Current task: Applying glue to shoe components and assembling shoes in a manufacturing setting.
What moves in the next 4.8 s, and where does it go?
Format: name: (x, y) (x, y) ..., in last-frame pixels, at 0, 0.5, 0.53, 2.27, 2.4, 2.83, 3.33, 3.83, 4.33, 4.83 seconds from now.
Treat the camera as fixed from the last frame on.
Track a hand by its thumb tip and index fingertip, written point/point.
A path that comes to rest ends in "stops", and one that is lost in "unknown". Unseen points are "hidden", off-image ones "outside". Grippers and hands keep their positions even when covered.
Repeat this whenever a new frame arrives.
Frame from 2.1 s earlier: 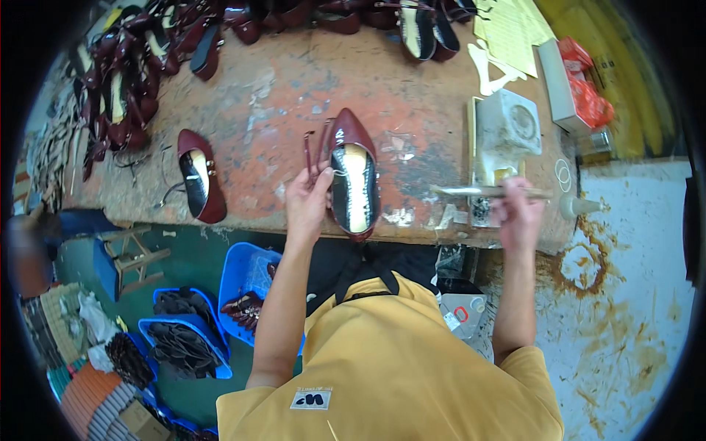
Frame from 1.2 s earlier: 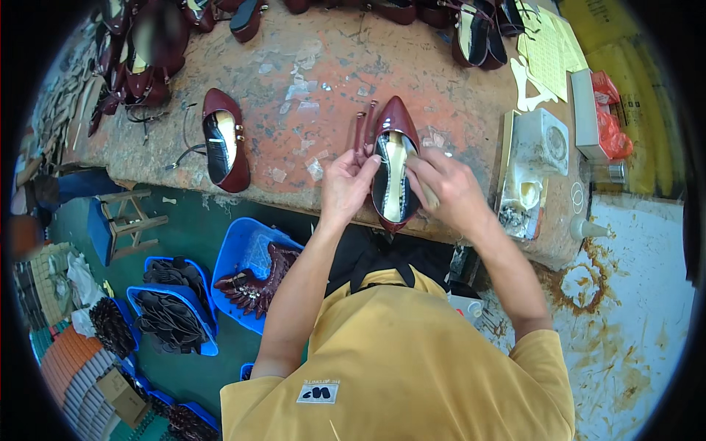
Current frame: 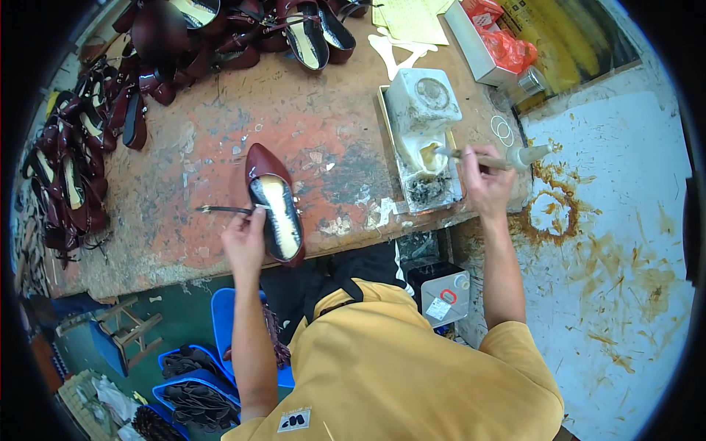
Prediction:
wooden-handled glue brush: (474, 158) (446, 176) (425, 178) (408, 162) (399, 144) (356, 72) hidden hidden hidden hidden
burgundy pointed shoe: (275, 204) (289, 201) (289, 200) hidden hidden hidden hidden hidden hidden hidden
left hand: (252, 208)/(253, 204) (261, 204)/(270, 213) (261, 204)/(271, 210) (158, 141)/(151, 129) (253, 248)/(239, 235) (291, 344)/(290, 352) (261, 340)/(258, 342) (259, 338)/(261, 339) (279, 345)/(265, 336) (277, 339)/(270, 334)
right hand: (464, 150)/(463, 153) (455, 157)/(452, 166) (433, 162)/(430, 170) (420, 155)/(412, 150) (410, 134)/(404, 129) (362, 56)/(362, 59) (221, 236)/(214, 230) (217, 242)/(212, 236) stops

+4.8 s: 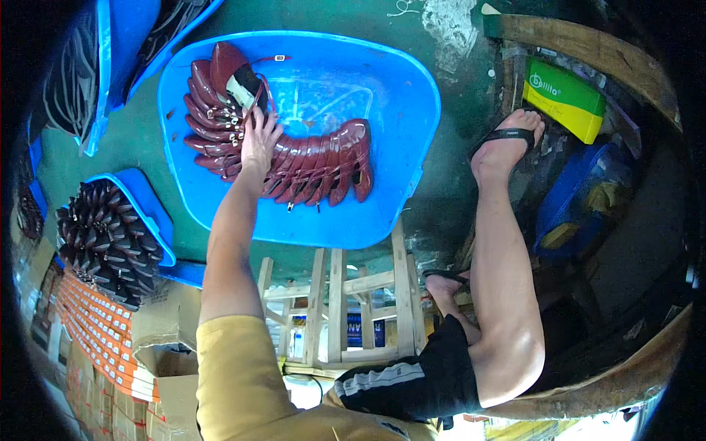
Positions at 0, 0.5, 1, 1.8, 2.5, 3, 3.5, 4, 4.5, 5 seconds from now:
wooden-handled glue brush: hidden hidden hidden (453, 430) (472, 427) (477, 428) (481, 427) (489, 440) (504, 430) (499, 432)
nested stack of burgundy shoes: (226, 123) (222, 130) outside (607, 375) (604, 380) stops
burgundy pointed shoe: hidden hidden hidden (562, 391) (555, 391) (530, 402) (523, 415) (519, 406) (523, 401) (517, 397)
left hand: (278, 142)/(284, 122) (266, 156)/(267, 114) (360, 431)/outside (566, 397)/(565, 391) (607, 412)/(621, 410) (532, 408)/(540, 399) (525, 417)/(537, 412) (519, 418)/(530, 404) (536, 404)/(538, 401) (531, 399)/(545, 392)
right hand: (529, 127)/(538, 120) (559, 148)/(561, 144) outside (444, 440)/(449, 435) (469, 431)/(473, 427) (480, 428)/(480, 426) (486, 429)/(482, 426) (489, 440)/(490, 439) (504, 428)/(506, 432) (497, 430)/(499, 435)

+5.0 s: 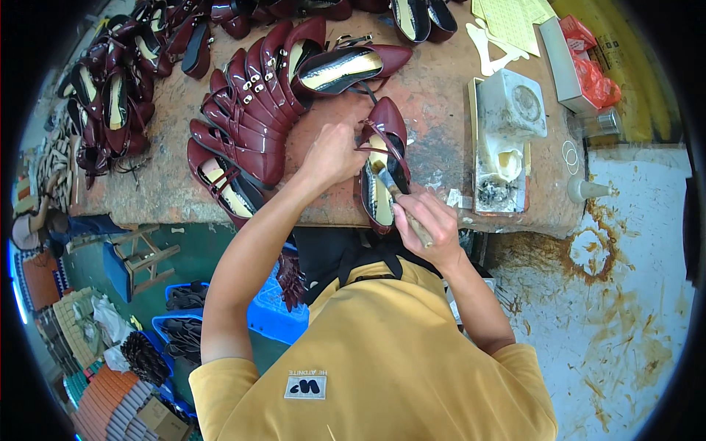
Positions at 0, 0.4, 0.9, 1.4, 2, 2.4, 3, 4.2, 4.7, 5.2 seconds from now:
wooden-handled glue brush: (402, 201) (404, 189) (411, 209) (466, 245) (532, 190) (545, 208) (529, 175) (400, 190) (446, 193) (536, 187)
burgundy pointed shoe: (384, 165) (383, 169) (391, 174) (376, 165) (100, 81) hidden hidden hidden hidden hidden
burgundy pointed shoe: (349, 68) (349, 68) (349, 68) (349, 68) (349, 68) (349, 68) (372, 135) (375, 160) (370, 155) hidden
left hand: (367, 148)/(362, 124) (381, 133)/(388, 103) (383, 134)/(396, 107) (365, 152)/(346, 133) (105, 106)/(109, 98) outside (351, 154)/(344, 149) (386, 228)/(344, 184) (378, 214)/(357, 201) (288, 58)/(281, 57)
right hand: (398, 204)/(402, 200) (401, 187)/(404, 184) (410, 216)/(402, 210) (475, 256)/(477, 238) (550, 193)/(540, 188) (560, 209)/(551, 204) (532, 171)/(530, 172) (397, 196)/(393, 196) (451, 196)/(454, 185) (543, 187)/(542, 182)

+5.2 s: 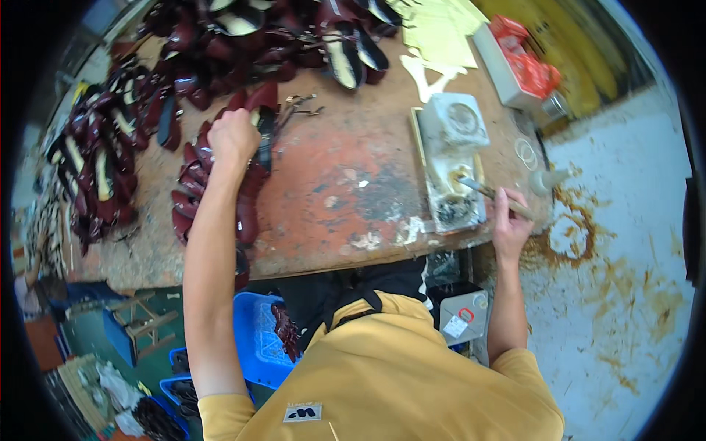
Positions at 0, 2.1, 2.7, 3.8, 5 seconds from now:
wooden-handled glue brush: (493, 195) (366, 249) (499, 182) (504, 199) (511, 207)
burgundy pointed shoe: (260, 123) (341, 206) (215, 54) hidden hidden
burgundy pointed shoe: hidden (262, 146) hidden (306, 234) (326, 75)
burgundy pointed shoe: hidden (300, 82) (300, 82) (300, 82) (359, 40)
left hand: (249, 123)/(244, 123) (357, 266)/(319, 227) (269, 138)/(199, 94) (290, 229)/(296, 218) (316, 34)/(321, 27)
right hand: (499, 193)/(498, 189) (360, 242)/(359, 235) (512, 194)/(510, 178) (517, 198)/(515, 193) (524, 209)/(520, 204)

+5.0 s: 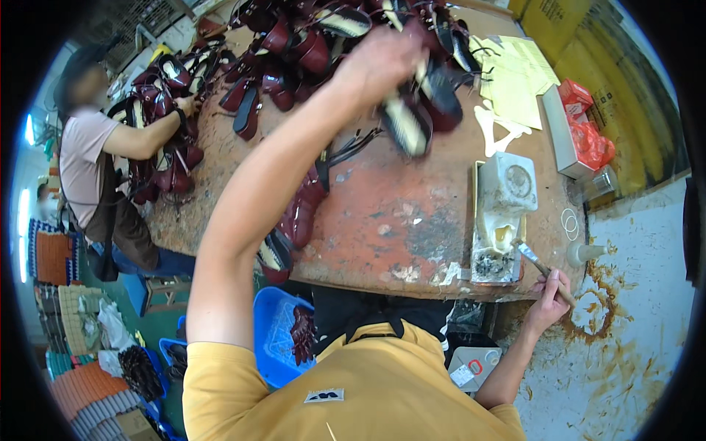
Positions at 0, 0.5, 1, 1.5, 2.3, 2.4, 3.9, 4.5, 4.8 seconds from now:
wooden-handled glue brush: (543, 270) (535, 259) (538, 249) (453, 247) (391, 230) (401, 259) (542, 248) (416, 259) (407, 256)
burgundy pointed shoe: hidden (338, 139) (383, 225) (380, 227) (381, 226) (381, 227) hidden hidden hidden
burgundy pointed shoe: hidden hidden (311, 158) (311, 158) (311, 158) (311, 158) (383, 230) (393, 233) (393, 231)
left hand: (400, 75)/(405, 70) (316, 138)/(316, 119) (376, 253)/(357, 221) (386, 287)/(358, 244) (389, 285)/(361, 241) (389, 286)/(365, 250) (374, 255)/(360, 230) (393, 291)/(369, 246) (393, 292)/(370, 245)
right hand: (554, 274)/(551, 269) (543, 262)/(544, 255) (536, 243)/(534, 246) (467, 244)/(463, 240) (392, 235)/(385, 225) (394, 254)/(394, 247) (550, 242)/(544, 250) (408, 255)/(408, 256) (404, 259)/(402, 255)

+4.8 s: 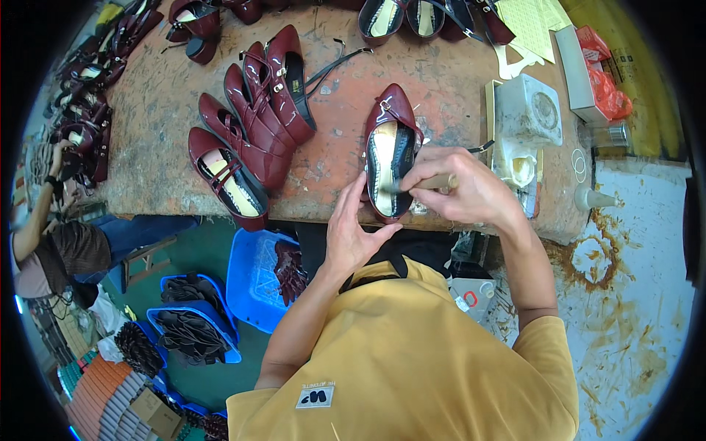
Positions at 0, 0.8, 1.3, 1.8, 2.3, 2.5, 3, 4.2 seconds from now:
wooden-handled glue brush: (419, 184) (537, 191) (546, 182) (563, 188) (419, 176) (423, 197) (423, 194) (557, 203)
burgundy pointed shoe: (390, 152) outside hidden hidden hidden hidden hidden hidden
burgundy pointed shoe: (289, 79) (289, 79) (359, 73) (385, 156) (390, 158) (391, 159) (388, 155) hidden
left hand: (396, 226)/(365, 170) (279, 30)/(225, 29) (329, 61)/(331, 39) (378, 208)/(352, 160) (394, 233)/(364, 176) (395, 235)/(366, 177) (395, 231)/(369, 179) (246, 70)/(241, 58)
right hand: (415, 187)/(412, 183) (551, 200)/(550, 188) (548, 178)/(545, 180) (573, 183)/(567, 192) (415, 176)/(418, 169) (421, 198)/(419, 197) (420, 188)/(421, 180) (564, 202)/(562, 198)

